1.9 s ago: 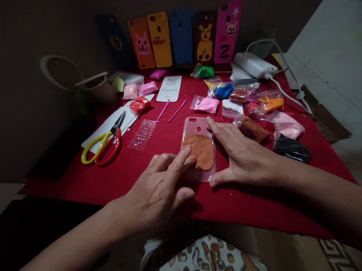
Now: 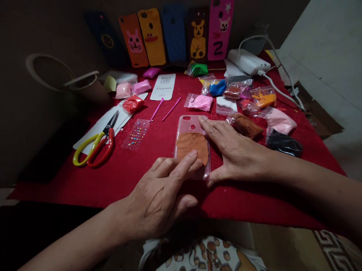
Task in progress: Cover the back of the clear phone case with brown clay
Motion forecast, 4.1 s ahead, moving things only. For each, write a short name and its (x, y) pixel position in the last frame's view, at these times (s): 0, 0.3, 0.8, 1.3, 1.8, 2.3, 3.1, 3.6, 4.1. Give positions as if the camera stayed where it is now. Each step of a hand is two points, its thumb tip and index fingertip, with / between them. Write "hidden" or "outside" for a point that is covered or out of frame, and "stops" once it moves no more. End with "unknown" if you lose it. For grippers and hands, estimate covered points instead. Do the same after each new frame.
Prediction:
left hand: (195, 197)/(199, 153) (201, 203)/(207, 160) (176, 176)/(175, 136) (181, 188)/(183, 149) (186, 182)/(189, 142) (183, 176)/(184, 136) (185, 175)/(183, 136) (181, 183)/(178, 143) (177, 185)/(174, 142)

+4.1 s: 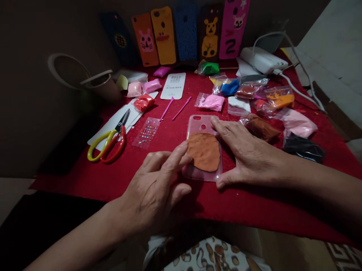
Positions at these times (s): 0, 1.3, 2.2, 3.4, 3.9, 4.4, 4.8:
left hand: (189, 185)/(189, 142) (186, 187)/(182, 144) (192, 194)/(194, 153) (203, 188)/(205, 149) (196, 197)/(200, 156) (201, 201)/(204, 158) (206, 191)/(208, 149)

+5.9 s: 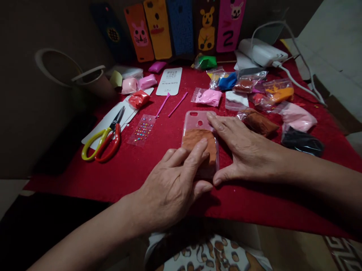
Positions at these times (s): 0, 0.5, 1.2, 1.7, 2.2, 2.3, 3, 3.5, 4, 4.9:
left hand: (213, 185)/(211, 139) (206, 199)/(206, 150) (213, 210)/(209, 158) (220, 209)/(213, 158) (218, 209)/(213, 161) (218, 209)/(215, 162) (226, 202)/(222, 146) (206, 187)/(203, 136) (206, 210)/(203, 160) (196, 202)/(191, 155)

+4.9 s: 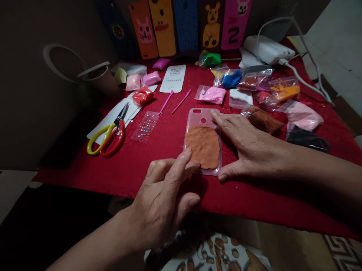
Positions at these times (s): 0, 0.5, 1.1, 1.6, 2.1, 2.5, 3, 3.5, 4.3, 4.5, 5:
left hand: (199, 197)/(195, 150) (195, 193)/(191, 147) (187, 186)/(182, 142) (188, 187)/(184, 145) (187, 190)/(188, 152) (183, 193)/(185, 154) (187, 182)/(187, 141) (197, 177)/(197, 135) (198, 186)/(196, 141) (199, 186)/(195, 139) (206, 188)/(203, 140)

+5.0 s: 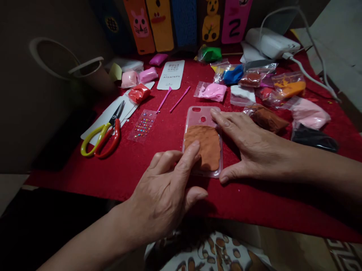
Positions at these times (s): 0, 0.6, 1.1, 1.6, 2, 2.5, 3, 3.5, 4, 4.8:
left hand: (207, 193)/(202, 142) (195, 200)/(188, 148) (196, 202)/(190, 149) (190, 201)/(184, 146) (198, 209)/(195, 155) (189, 210)/(182, 156) (187, 206)/(181, 158) (195, 209)/(190, 158) (203, 211)/(198, 157) (165, 155)/(163, 133)

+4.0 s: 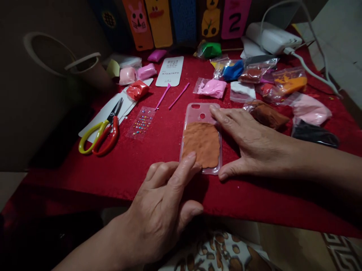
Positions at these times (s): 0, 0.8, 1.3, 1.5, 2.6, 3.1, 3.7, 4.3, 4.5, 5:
clear phone case with brown clay: (201, 139) (201, 139) (202, 132) (204, 132) (176, 78) (195, 60) (203, 66) (208, 71) stops
left hand: (202, 207)/(197, 153) (164, 151)/(162, 130) (172, 119)/(175, 118) (171, 119)/(176, 118) (163, 54)/(164, 56) (184, 114)/(200, 94) (199, 114)/(200, 93) (206, 120)/(203, 94) stops
right hand: (216, 178)/(206, 107) (215, 176)/(208, 107) (214, 164)/(213, 94) (223, 141)/(221, 87) (200, 119)/(181, 94) (211, 102)/(202, 81) (214, 108)/(211, 91) (206, 113)/(209, 118) (207, 115)/(209, 119) (211, 111)/(210, 117)

